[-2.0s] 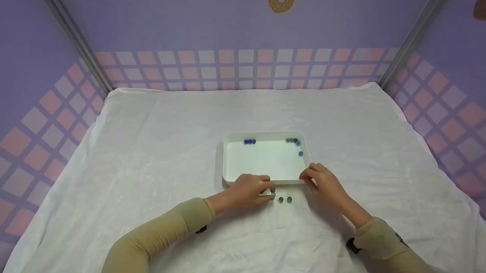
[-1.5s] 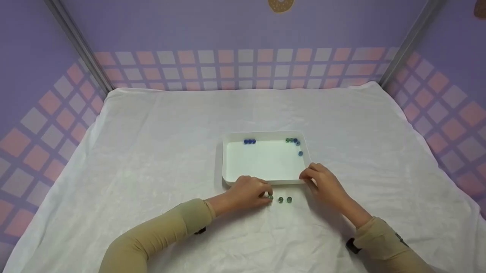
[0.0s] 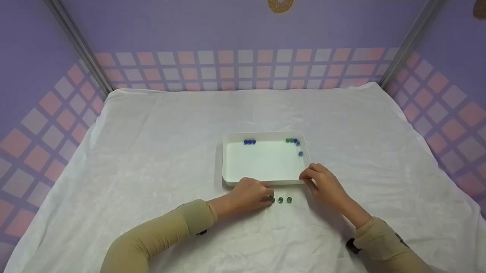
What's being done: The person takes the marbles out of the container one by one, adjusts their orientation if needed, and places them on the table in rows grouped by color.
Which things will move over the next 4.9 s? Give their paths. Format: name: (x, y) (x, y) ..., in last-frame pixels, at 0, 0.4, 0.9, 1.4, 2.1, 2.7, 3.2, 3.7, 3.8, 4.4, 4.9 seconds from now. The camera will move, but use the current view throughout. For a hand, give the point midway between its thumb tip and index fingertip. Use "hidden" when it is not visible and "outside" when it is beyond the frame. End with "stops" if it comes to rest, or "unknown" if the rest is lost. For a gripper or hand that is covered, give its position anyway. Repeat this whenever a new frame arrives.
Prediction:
left hand: (267, 197) (267, 197) (262, 200) (263, 197) (264, 174) (258, 149) (260, 134) (261, 124) (264, 123) (280, 131) (284, 136)

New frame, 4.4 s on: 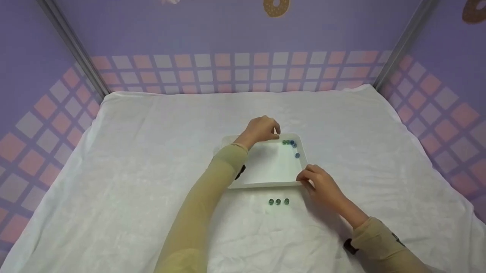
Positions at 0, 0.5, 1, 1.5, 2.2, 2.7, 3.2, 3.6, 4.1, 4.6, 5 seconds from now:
green glass marble: (285, 143) (285, 143) (285, 142) (282, 145) (276, 143) (275, 149) (273, 157) (271, 165) (270, 181) (266, 196) (264, 200)
left hand: (276, 133) (281, 138) (280, 140) (276, 140) (274, 141) (273, 147) (272, 155) (269, 163) (268, 179) (264, 194) (262, 197)

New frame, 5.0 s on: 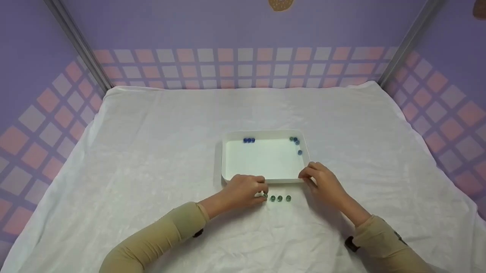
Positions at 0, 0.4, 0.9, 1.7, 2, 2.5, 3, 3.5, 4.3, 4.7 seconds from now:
left hand: (264, 193) (263, 194) (262, 194) (262, 195) (261, 195) (261, 195) (261, 188) (258, 167) (268, 128) (276, 124)

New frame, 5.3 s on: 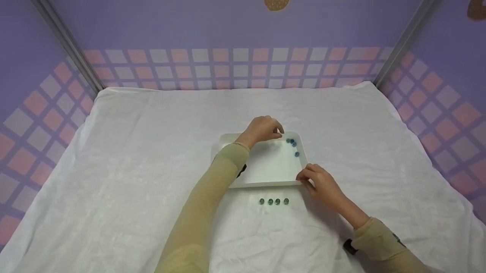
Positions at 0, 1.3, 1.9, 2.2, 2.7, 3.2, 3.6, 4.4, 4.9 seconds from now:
green glass marble: (289, 141) (283, 141) (283, 143) (280, 147) (270, 164) (254, 184) (255, 192) (255, 198) (253, 200)
left hand: (280, 132) (279, 139) (281, 141) (278, 146) (268, 163) (252, 182) (253, 190) (253, 197) (252, 198)

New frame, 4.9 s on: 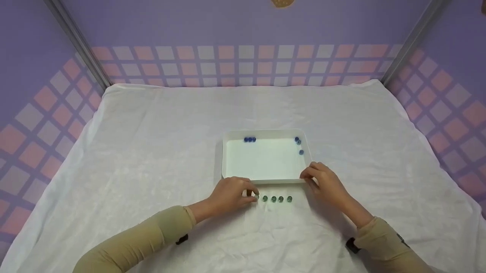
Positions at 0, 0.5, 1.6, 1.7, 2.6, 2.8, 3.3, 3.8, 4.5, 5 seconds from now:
left hand: (256, 195) (254, 196) (253, 195) (253, 195) (254, 195) (255, 192) (255, 164) (262, 140) (275, 129) (285, 131)

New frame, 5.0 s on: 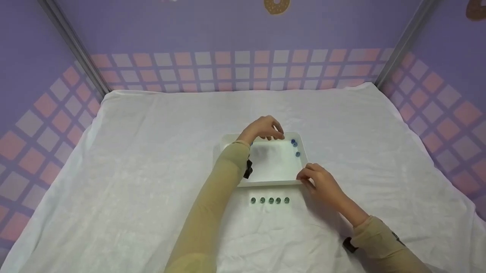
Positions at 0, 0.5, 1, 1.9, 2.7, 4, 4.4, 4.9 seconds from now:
light blue glass marble: (298, 154) (298, 154) (298, 154) hidden (296, 143) (299, 178) (293, 196) (289, 206)
left hand: (281, 134) (288, 145) (294, 148) (295, 146) (291, 142) (296, 177) (291, 194) (287, 204)

